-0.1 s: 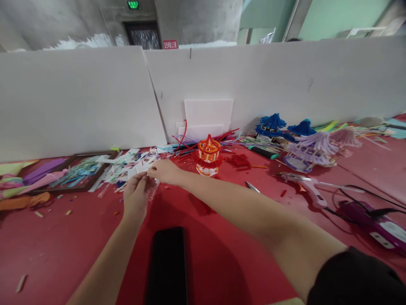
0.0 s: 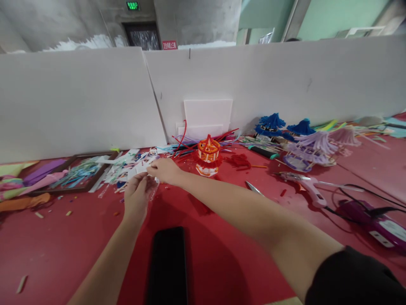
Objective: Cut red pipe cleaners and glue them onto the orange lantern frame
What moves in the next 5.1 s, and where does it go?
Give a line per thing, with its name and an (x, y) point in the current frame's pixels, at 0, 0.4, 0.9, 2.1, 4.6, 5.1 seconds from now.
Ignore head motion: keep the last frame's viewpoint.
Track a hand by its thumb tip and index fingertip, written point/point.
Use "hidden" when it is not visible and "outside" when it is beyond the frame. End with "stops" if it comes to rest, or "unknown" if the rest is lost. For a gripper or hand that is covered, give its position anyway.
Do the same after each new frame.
red and orange pipe cleaner lantern: (208, 156) (208, 156) (208, 156) (208, 156) (205, 150) (201, 174)
pink hot glue gun: (308, 186) (308, 186) (308, 186) (308, 186) (316, 151) (274, 166)
left hand: (150, 177)/(147, 174) (144, 177)/(140, 175) (147, 178)/(144, 177) (163, 179)/(157, 172) (209, 165)/(189, 145) (209, 203)/(196, 183)
right hand: (145, 172)/(150, 173) (144, 176)/(145, 171) (154, 169)/(157, 165) (159, 170)/(162, 178) (301, 161)/(308, 166) (253, 173)/(251, 175)

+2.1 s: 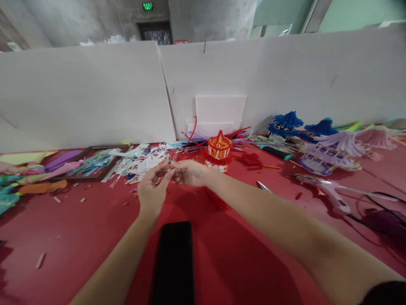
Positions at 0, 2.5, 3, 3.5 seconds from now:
red and orange pipe cleaner lantern: (219, 152) (216, 145) (213, 167) (223, 183)
pink hot glue gun: (327, 189) (342, 151) (293, 165) (275, 176)
left hand: (173, 172)/(167, 165) (219, 161)/(198, 140) (220, 198)/(207, 177) (240, 219)/(236, 195)
right hand: (169, 163)/(172, 170) (322, 160)/(331, 167) (268, 171)/(265, 173) (254, 195)/(271, 206)

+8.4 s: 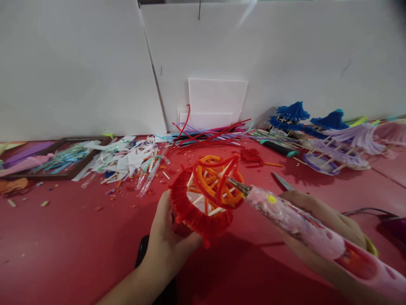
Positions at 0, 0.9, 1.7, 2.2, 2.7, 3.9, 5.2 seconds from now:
red and orange pipe cleaner lantern: (207, 195) (208, 192) (208, 195) (207, 195) (207, 194) (199, 187) (161, 170)
pink hot glue gun: hidden (301, 239) (324, 221) (319, 220) (314, 219) (304, 222) (276, 164)
left hand: (211, 232)/(189, 190) (208, 224)/(188, 193) (208, 228)/(188, 189) (208, 227)/(189, 190) (210, 227)/(189, 191) (200, 226)/(173, 184) (180, 195)/(163, 184)

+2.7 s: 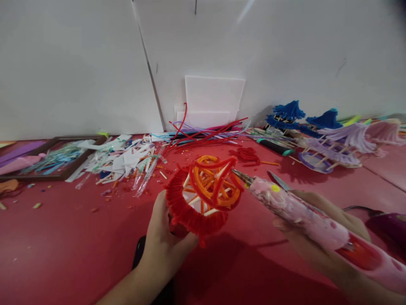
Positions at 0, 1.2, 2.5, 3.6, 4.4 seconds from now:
red and orange pipe cleaner lantern: (204, 195) (195, 188) (156, 171) (194, 165) (201, 210)
pink hot glue gun: (308, 219) (298, 222) (271, 164) (296, 178) hidden
left hand: (206, 227)/(186, 192) (197, 226)/(170, 185) (177, 196)/(159, 185) (217, 182)/(199, 180) (207, 241)/(180, 202)
right hand: (272, 211)/(272, 213) (276, 216)/(276, 217) (267, 175)/(277, 182) (299, 183)/(317, 202) unknown

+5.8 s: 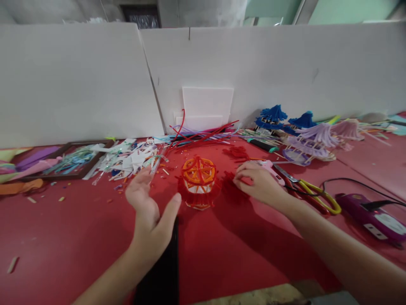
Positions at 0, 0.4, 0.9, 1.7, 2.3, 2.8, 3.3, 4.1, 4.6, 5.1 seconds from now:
short red pipe cleaner piece: hidden (214, 141) (224, 147) (200, 172) (207, 167) (204, 173) (202, 172) stops
left hand: (176, 192)/(156, 173) (204, 154)/(204, 131) (192, 145)/(197, 149) (185, 161)/(190, 171) (190, 156)/(198, 137) (195, 161)/(198, 149) (193, 161)/(199, 149) (200, 156)/(198, 147) (200, 158)/(197, 144) (197, 158)/(195, 154)
right hand: (236, 178)/(235, 182) (215, 139)/(219, 150) (203, 155)/(204, 144) (222, 174)/(205, 180) (220, 182)/(217, 188) (215, 187)/(211, 190) (212, 185)/(208, 188) (209, 185)/(206, 188) (209, 185)/(204, 187) (206, 190)/(204, 189)

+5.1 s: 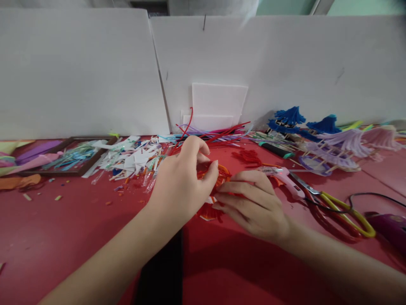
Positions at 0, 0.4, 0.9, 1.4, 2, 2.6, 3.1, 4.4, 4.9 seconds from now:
red and orange pipe cleaner lantern: (211, 190) (211, 190) (210, 190) (210, 189) (217, 189) (221, 193) stops
short red pipe cleaner piece: (214, 182) (213, 181) (213, 180) (214, 180) (216, 184) (214, 191) (210, 190) hidden hidden
left hand: (211, 163)/(209, 158) (213, 163)/(210, 154) (192, 143)/(204, 143) (205, 148)/(206, 148) (211, 170)/(211, 156) (220, 180)/(220, 161) (216, 185)/(222, 163) (203, 184)/(202, 174) (223, 174)/(217, 158)
right hand: (220, 202)/(217, 200) (223, 201)/(224, 203) (217, 207)/(223, 202) (231, 158)/(228, 158) (217, 165)/(210, 164) (219, 170)/(216, 172) (222, 169)/(216, 172) (243, 201)/(243, 199) (249, 195)/(242, 195)

